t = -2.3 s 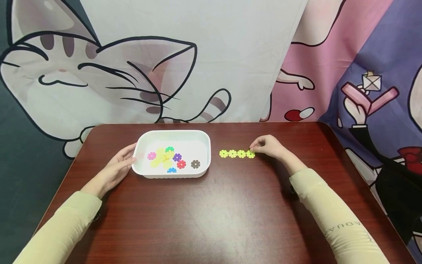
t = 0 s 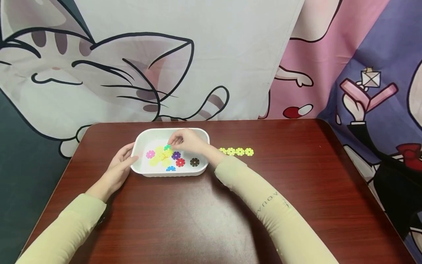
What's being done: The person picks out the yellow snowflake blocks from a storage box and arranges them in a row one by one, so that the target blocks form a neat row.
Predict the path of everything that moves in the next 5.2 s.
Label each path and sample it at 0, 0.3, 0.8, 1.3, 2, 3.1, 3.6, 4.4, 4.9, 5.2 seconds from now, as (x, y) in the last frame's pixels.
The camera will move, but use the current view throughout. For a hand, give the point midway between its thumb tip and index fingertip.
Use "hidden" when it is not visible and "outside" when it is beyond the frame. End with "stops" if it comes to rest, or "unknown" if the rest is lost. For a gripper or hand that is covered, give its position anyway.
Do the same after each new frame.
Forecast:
yellow snowflake block: (168, 153) (168, 153) (168, 153) (169, 152) (168, 152) (194, 137) (215, 135) (249, 143) (258, 150) (259, 152)
right hand: (169, 146) (165, 148) (165, 152) (165, 154) (166, 153) (191, 134) (214, 132) (248, 140) (257, 147) (259, 149)

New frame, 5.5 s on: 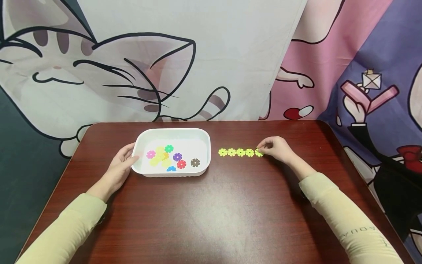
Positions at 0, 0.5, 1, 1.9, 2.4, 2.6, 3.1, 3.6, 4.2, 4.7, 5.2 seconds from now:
right hand: (259, 150) (258, 150) (259, 148) (237, 139) (217, 139) (210, 138) (192, 141) (173, 150) (163, 161) stops

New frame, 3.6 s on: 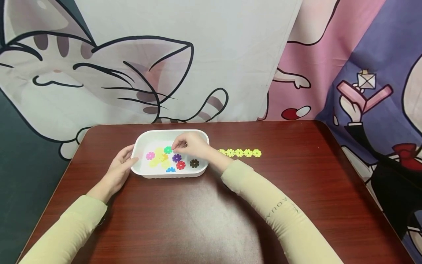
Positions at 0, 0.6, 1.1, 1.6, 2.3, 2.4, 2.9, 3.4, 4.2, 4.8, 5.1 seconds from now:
yellow snowflake block: (166, 164) (166, 164) (166, 164) (165, 164) (167, 167) (166, 166) (168, 160) (178, 153) (213, 140) (238, 141) (247, 142)
right hand: (172, 151) (162, 162) (163, 165) (163, 165) (163, 164) (163, 164) (164, 157) (175, 149) (213, 136) (238, 137) (247, 139)

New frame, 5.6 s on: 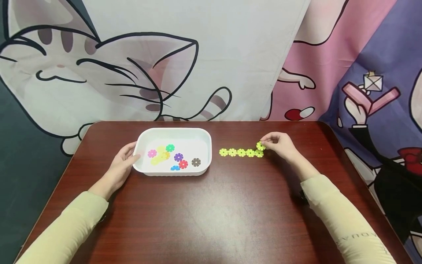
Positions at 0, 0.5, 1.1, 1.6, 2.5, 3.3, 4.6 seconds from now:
yellow snowflake block: (260, 146) (268, 151) stops
right hand: (261, 142) (269, 148) (269, 150) (269, 151) (268, 148) (243, 137) (192, 137)

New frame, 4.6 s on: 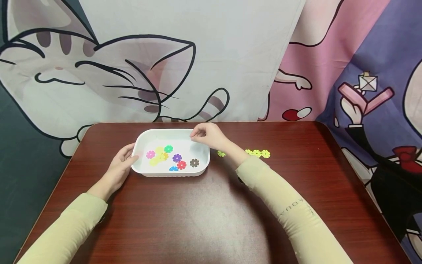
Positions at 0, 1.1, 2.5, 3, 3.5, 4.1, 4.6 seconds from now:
yellow snowflake block: (160, 156) (160, 156) (160, 156) (160, 155) (160, 156) (163, 153) (171, 147)
right hand: (190, 138) (161, 151) (158, 158) (159, 157) (159, 155) (161, 150) (170, 145)

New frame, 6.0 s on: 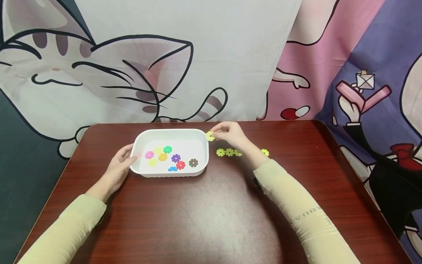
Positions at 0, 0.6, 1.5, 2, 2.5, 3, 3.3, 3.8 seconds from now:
yellow snowflake block: (210, 136) (231, 138) (259, 143) (270, 147) (273, 150) stops
right hand: (211, 134) (232, 136) (261, 140) (271, 144) (275, 148) stops

